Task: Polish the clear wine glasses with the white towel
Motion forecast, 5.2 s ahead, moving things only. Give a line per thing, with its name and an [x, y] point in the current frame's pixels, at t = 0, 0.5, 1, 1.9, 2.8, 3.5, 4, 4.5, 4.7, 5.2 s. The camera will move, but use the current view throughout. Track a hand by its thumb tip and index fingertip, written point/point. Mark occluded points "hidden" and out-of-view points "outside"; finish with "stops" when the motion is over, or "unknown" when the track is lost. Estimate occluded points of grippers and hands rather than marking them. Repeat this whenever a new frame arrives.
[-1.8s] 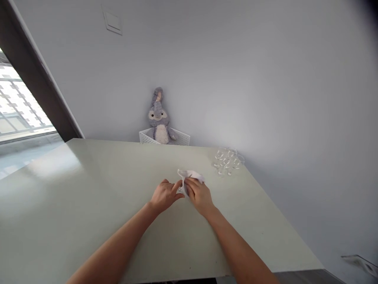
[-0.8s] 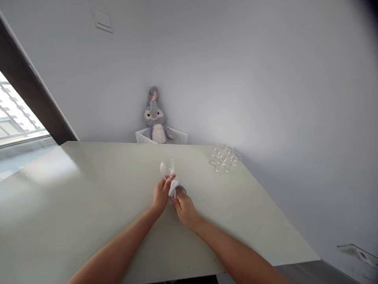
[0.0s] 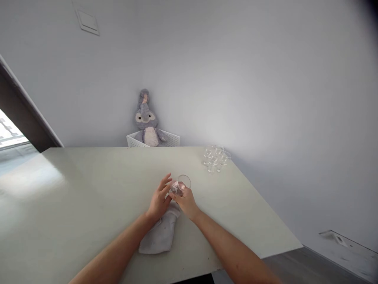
white towel: [159, 234] [159, 234] [159, 234] [204, 227] [196, 173] [92, 226] [168, 241] [176, 240] stops
clear wine glass: [181, 186] [221, 167] [223, 171] [220, 168] [220, 168] [220, 168] [220, 168] [221, 168] [208, 168] [173, 175]
left hand: [171, 191]/[178, 183] [173, 194]/[176, 182] [172, 191]/[174, 185] [155, 179]/[157, 178] [151, 261]/[151, 273] [148, 278]/outside [165, 268]/[171, 255] [169, 271]/[176, 257] [162, 247]/[168, 237] [165, 195]/[157, 183]
right hand: [170, 193]/[170, 188] [218, 169]/[217, 169] [223, 174]/[225, 172] [217, 201]/[212, 202] [181, 177]/[182, 170] [85, 247]/[82, 242] [180, 217]/[174, 222] [215, 177]/[218, 172] [201, 183]/[203, 174] [210, 170]/[215, 164]

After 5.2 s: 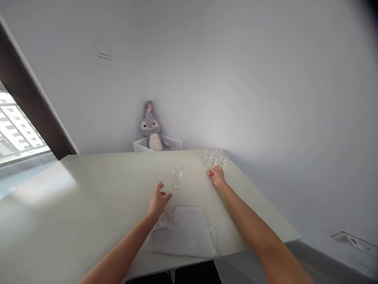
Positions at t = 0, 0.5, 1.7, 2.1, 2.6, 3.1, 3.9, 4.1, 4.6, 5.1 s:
clear wine glass: [177, 174] [169, 175] [140, 177] [138, 175] [134, 175] [125, 175] stops
clear wine glass: [209, 161] [198, 164] [131, 167] stops
clear wine glass: hidden [209, 159] [185, 164] [157, 170] [147, 171] [138, 173] stops
bunch of clear wine glasses: [220, 158] [220, 158] [220, 158] [220, 158] [220, 158] [220, 158] [221, 159] [220, 159] [193, 160] [162, 164]
left hand: [171, 192]/[163, 182] [172, 183]/[172, 181] [145, 185]/[145, 183] [143, 185]/[143, 181] [138, 184]/[138, 178] [123, 188]/[121, 179] [116, 190]/[109, 185] [116, 190]/[109, 185] [117, 188]/[110, 185] [116, 186]/[111, 185]
right hand: [212, 170]/[216, 164] [193, 171]/[195, 165] [182, 166]/[183, 166] [156, 177]/[156, 175] [144, 181]/[145, 170] [153, 181]/[153, 173] [236, 159]/[226, 157] [230, 156]/[220, 155] [203, 156]/[195, 155] [172, 158]/[165, 159]

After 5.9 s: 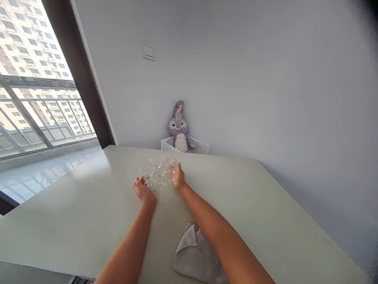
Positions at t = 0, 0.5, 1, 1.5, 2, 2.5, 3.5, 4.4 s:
white towel: [196, 256] [196, 256] [196, 256] [205, 249] [190, 185] [236, 174] [200, 240] [246, 191]
clear wine glass: [146, 175] [141, 174] [135, 173] [138, 175] stops
clear wine glass: [155, 167] [148, 166] [141, 165] [141, 165] [141, 165] [141, 165] hidden hidden
clear wine glass: [162, 175] [153, 175] [145, 174] hidden hidden hidden hidden hidden
bunch of clear wine glasses: [169, 167] [161, 169] [153, 170] stops

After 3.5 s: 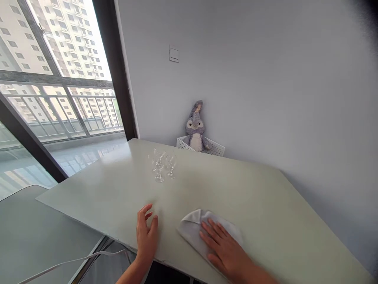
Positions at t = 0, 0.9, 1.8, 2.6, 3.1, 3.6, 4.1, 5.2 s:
white towel: [207, 234] [261, 198] [274, 222] [202, 194] [208, 206] [216, 196] [228, 189] [206, 198]
clear wine glass: hidden hidden [178, 166] [195, 179] [205, 184] [195, 176] [195, 175] [202, 184]
left hand: [155, 215]/[152, 206] [171, 187]/[171, 184] [173, 165]/[177, 168] [197, 179]/[196, 172] [210, 191]/[208, 178] [197, 177]/[196, 170] [200, 179]/[197, 171] [205, 186]/[205, 178]
right hand: [211, 256]/[201, 233] [253, 196]/[254, 189] [271, 223]/[268, 224] [205, 191]/[200, 184] [210, 190]/[207, 193] [226, 183]/[223, 181] [239, 182]/[236, 181] [214, 200]/[206, 190]

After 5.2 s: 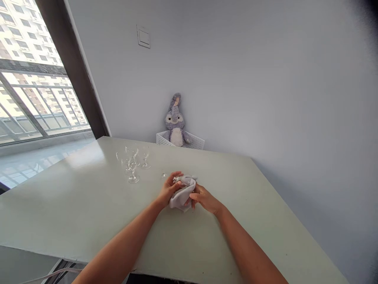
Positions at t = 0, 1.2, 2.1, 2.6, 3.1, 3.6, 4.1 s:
white towel: [184, 194] [187, 193] [182, 198] [183, 197] [195, 195] [182, 183] [202, 186]
clear wine glass: [178, 181] [180, 182] [184, 183] [182, 184] [189, 186] [180, 184] [195, 190]
left hand: [181, 182]/[181, 174] [185, 186]/[186, 176] [185, 185]/[187, 177] [181, 180]/[185, 176] [183, 188]/[184, 185] [178, 189]/[178, 192] [190, 194]/[190, 190]
right hand: [189, 196]/[182, 187] [192, 184]/[186, 184] [186, 190]/[184, 188] [183, 194]/[182, 191] [198, 186]/[194, 188] [185, 193]/[183, 182] [207, 174]/[202, 181]

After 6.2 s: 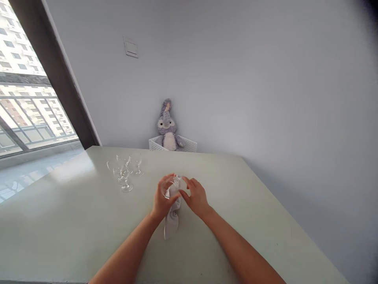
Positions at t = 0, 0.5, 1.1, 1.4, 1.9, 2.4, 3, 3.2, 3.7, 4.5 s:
white towel: [172, 216] [172, 216] [172, 216] [172, 216] [176, 213] [192, 201] [209, 196] [216, 180] [190, 205] [195, 200]
clear wine glass: [172, 188] [226, 167] [237, 167] stops
clear wine glass: [138, 165] [138, 165] [138, 165] [138, 165] [138, 165] [140, 165] [178, 174] [181, 181] [185, 188] [185, 187]
left hand: [179, 194]/[170, 177] [181, 190]/[181, 183] [168, 182]/[169, 180] [148, 171]/[136, 173] [136, 163]/[132, 166] [133, 161]/[137, 163] [175, 174]/[173, 168] [182, 183]/[178, 173] [191, 195]/[189, 180] [189, 194]/[190, 182]
right hand: [182, 190]/[182, 182] [221, 172]/[220, 173] [234, 177]/[238, 174] [216, 185]/[214, 187] [183, 199]/[180, 207] [197, 192]/[200, 188] [215, 183]/[212, 185] [210, 188]/[213, 182] [188, 203]/[185, 191] [197, 189]/[191, 189]

